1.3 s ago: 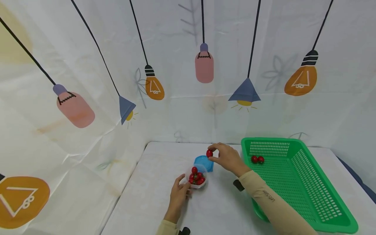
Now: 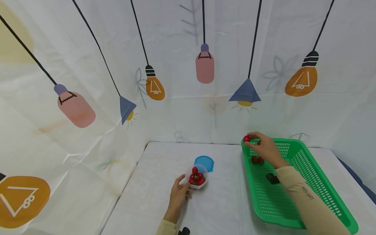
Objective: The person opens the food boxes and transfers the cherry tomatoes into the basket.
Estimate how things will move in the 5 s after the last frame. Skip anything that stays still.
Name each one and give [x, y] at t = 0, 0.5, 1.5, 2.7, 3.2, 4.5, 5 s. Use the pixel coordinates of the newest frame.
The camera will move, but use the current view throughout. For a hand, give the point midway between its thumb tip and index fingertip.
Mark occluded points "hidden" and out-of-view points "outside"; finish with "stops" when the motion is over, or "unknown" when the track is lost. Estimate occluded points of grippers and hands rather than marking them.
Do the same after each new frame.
red cherry tomato: [246, 139] [262, 142] [269, 156] [273, 163] stops
right hand: [249, 140] [264, 144] [271, 159] [267, 151] [248, 142] [197, 168] [196, 171]

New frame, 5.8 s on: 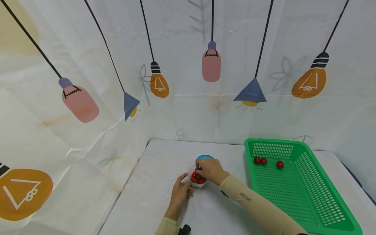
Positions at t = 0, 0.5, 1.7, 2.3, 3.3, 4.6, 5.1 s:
red cherry tomato: [197, 170] [198, 170] [207, 158] [220, 147] [250, 144] [273, 162] [273, 164]
right hand: [197, 172] [197, 173] [207, 161] [222, 150] [254, 146] [277, 164] [275, 166]

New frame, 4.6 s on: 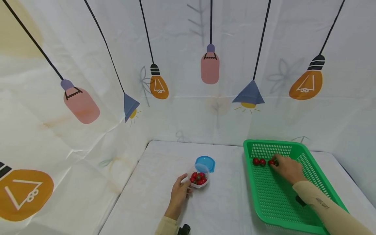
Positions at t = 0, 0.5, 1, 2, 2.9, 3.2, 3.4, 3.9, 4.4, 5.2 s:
red cherry tomato: [199, 178] [199, 178] [199, 178] [199, 178] [198, 176] [197, 175] [197, 175] [198, 173] [202, 166] [215, 149]
right hand: [275, 165] [274, 166] [254, 153] [204, 161] [198, 182] [198, 182] [198, 180] [198, 179] [199, 172] [218, 150]

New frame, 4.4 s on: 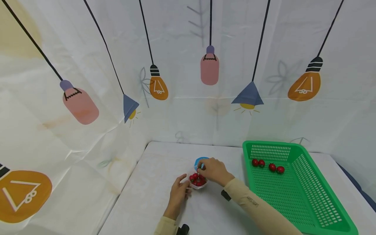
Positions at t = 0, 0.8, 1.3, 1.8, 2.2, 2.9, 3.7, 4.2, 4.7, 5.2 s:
red cherry tomato: [202, 166] [215, 149] [243, 136] [268, 139] [280, 149] [287, 169] hidden hidden [287, 173] [287, 173]
right hand: [199, 172] [218, 151] [247, 138] [273, 141] [285, 152] [292, 173] [280, 160] [253, 154] [222, 164] [210, 166]

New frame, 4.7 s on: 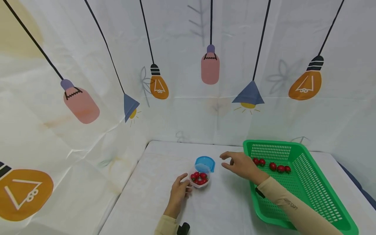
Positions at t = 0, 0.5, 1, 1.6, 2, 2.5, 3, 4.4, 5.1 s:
red cherry tomato: [193, 177] [193, 177] [193, 177] [193, 176] [193, 175] [196, 171] [205, 159] [254, 159] [255, 170]
right hand: [223, 163] [211, 165] [198, 168] [194, 182] [193, 181] [195, 174] [203, 163] [254, 162] [255, 173]

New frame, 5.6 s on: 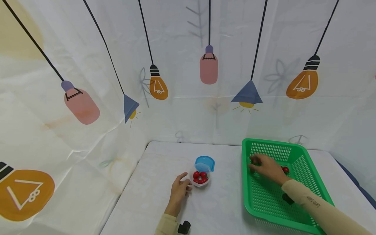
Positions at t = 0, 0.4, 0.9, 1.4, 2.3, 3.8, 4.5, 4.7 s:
right hand: [251, 163] [245, 148] [222, 145] [204, 149] [196, 176] stops

